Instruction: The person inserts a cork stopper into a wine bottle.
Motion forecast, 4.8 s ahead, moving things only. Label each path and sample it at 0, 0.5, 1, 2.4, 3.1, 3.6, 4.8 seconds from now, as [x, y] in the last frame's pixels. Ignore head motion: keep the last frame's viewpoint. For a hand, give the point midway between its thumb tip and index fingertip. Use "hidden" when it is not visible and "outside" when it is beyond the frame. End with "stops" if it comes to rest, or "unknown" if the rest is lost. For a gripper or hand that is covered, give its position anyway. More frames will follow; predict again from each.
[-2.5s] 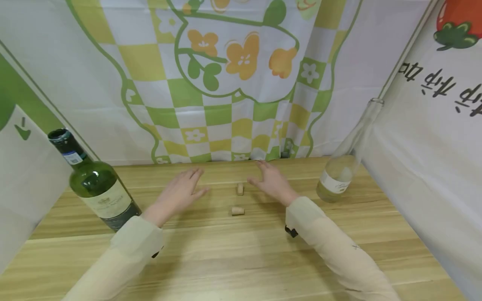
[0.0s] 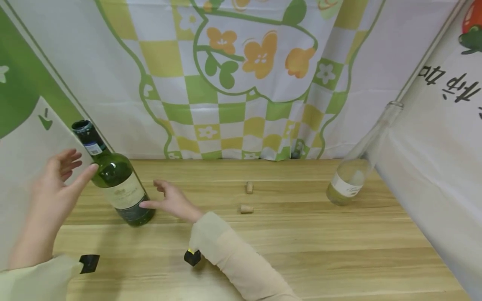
green wine bottle: [118, 180] [116, 180] [116, 180] [176, 208] [233, 217] [250, 227] [251, 230]
left hand: [80, 157] [93, 155] [103, 151] [173, 176] [235, 189] [255, 198] [256, 205]
right hand: [143, 190] [133, 192] [130, 193] [181, 222] [230, 223] [243, 233] [251, 218]

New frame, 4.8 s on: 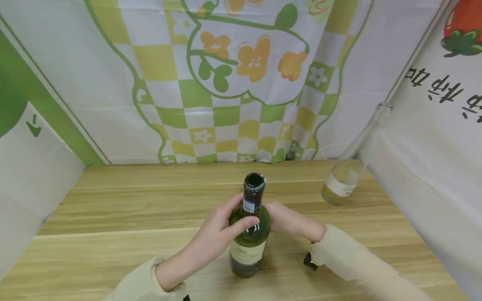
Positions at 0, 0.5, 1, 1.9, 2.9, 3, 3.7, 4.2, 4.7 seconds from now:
tan cork stopper: hidden hidden hidden hidden [272, 182] [275, 178] [282, 163] [271, 160] [258, 167]

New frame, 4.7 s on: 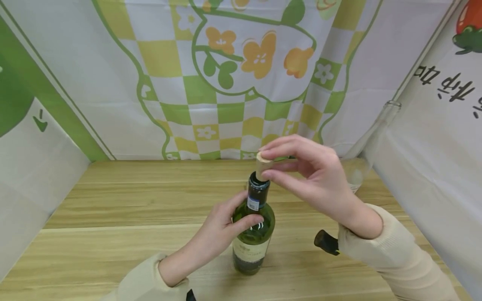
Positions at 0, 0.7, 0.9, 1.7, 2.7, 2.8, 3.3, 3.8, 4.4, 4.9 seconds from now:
right hand: [257, 169] [255, 175] [255, 175] [254, 176] [254, 176] [255, 176] [254, 176] [264, 171] [275, 183] [273, 201]

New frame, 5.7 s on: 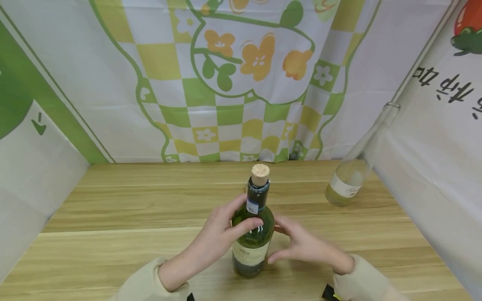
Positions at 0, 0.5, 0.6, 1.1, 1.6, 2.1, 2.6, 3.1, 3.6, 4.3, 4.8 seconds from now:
green wine bottle: [253, 234] [253, 234] [253, 234] [251, 235] [220, 234] [175, 218] [152, 187] [141, 167] stops
tan cork stopper: [260, 174] [260, 174] [260, 174] [258, 175] [212, 169] [147, 150] [115, 111] [106, 98] [110, 97] [114, 106] [114, 107]
left hand: [257, 209] [257, 209] [256, 209] [255, 209] [220, 205] [171, 188] [143, 155] [132, 136] [129, 132] [130, 136] [130, 137]
right hand: [256, 234] [247, 245] [246, 245] [244, 246] [218, 246] [186, 236] [161, 208] [150, 187] [149, 178] [150, 180] [153, 181]

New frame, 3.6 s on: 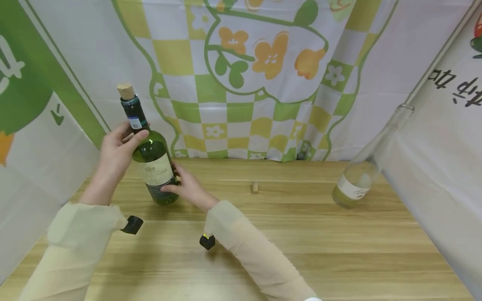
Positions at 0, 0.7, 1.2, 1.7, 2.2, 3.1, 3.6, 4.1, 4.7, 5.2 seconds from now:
tan cork stopper: [127, 91] [130, 100] stops
left hand: [142, 125] [143, 129] [143, 131] [144, 159] [167, 199] [226, 207] [240, 208] [261, 203] [288, 193] [306, 187]
right hand: [159, 172] [160, 173] [163, 175] [181, 187] [208, 210] [279, 219] [307, 217] [337, 208] [367, 184] [374, 164]

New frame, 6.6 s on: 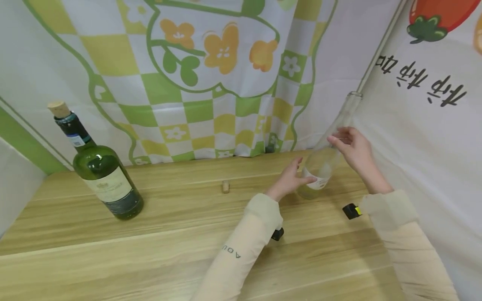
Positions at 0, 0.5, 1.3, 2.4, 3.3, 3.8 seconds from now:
clear glass bottle: [325, 153] [320, 150] [294, 167] [239, 207] [227, 215] [228, 215]
left hand: [301, 166] [301, 171] [279, 189] [230, 227] [221, 235] [221, 235]
right hand: [324, 133] [314, 134] [288, 152] [231, 193] [218, 204] [222, 211]

